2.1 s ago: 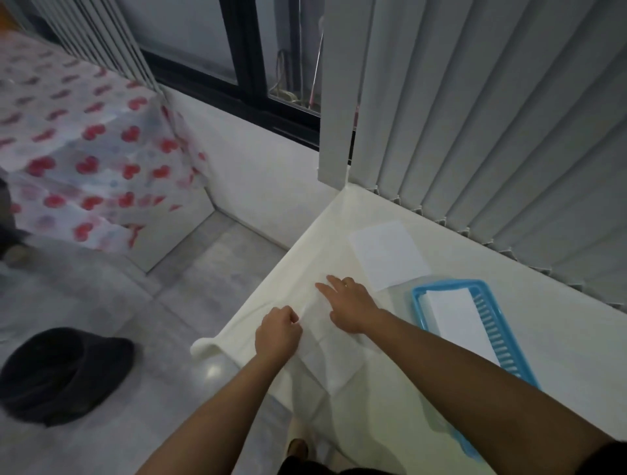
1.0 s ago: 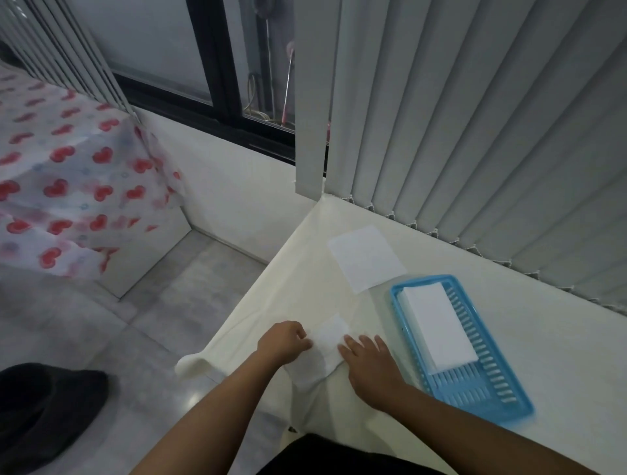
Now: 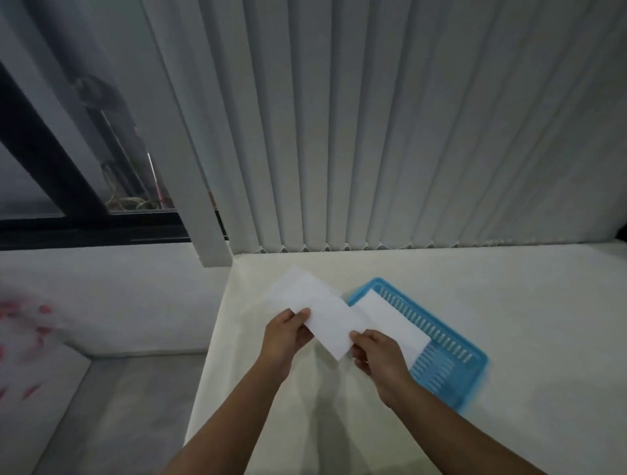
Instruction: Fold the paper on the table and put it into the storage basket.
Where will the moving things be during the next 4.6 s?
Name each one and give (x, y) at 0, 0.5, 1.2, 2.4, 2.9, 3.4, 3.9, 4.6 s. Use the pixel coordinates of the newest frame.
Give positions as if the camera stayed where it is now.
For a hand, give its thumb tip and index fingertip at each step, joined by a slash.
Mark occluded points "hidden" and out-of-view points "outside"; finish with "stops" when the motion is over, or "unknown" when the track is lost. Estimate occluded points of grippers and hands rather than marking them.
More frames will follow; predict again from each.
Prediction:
white paper sheet: (328, 316) (388, 312) (388, 323) stops
white paper sheet: (289, 287) (289, 287) (289, 287) (289, 287) (299, 295) (296, 299) (303, 295) (313, 300)
left hand: (308, 310)/(313, 309) (347, 294)/(349, 299) (343, 295)/(358, 297) (374, 319)/(372, 293) (272, 302)/(260, 292) (269, 294)/(265, 289) (284, 296)/(286, 295) (302, 305)/(295, 302)
right hand: (352, 335)/(356, 345) (408, 340)/(422, 352) (416, 348)/(421, 359) (386, 342)/(406, 319) (341, 292)/(338, 279) (299, 280)/(289, 266) (310, 271)/(306, 275) (335, 299)/(326, 300)

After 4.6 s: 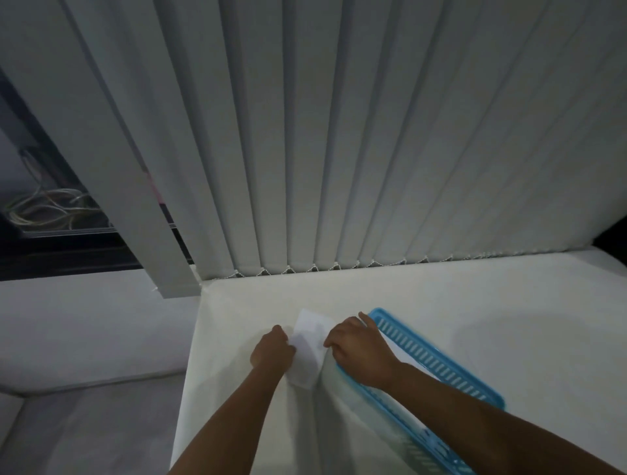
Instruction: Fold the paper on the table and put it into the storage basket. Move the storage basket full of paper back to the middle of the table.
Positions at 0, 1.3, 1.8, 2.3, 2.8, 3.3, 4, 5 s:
white paper sheet: (310, 348) (422, 439) (427, 415) (421, 384) (405, 380) (396, 375) stops
left hand: (292, 344)/(283, 339) (390, 427)/(346, 398) (384, 394)/(336, 362) (370, 348)/(365, 329) (346, 338)/(359, 332) (346, 341)/(356, 336) (392, 374)/(384, 334) (366, 324)/(367, 341)
right hand: (336, 344)/(324, 343) (424, 429)/(443, 443) (446, 435)/(449, 443) (446, 409)/(454, 419) (446, 408)/(453, 418) (433, 391)/(436, 403) (408, 402)/(424, 369) (455, 412)/(495, 418)

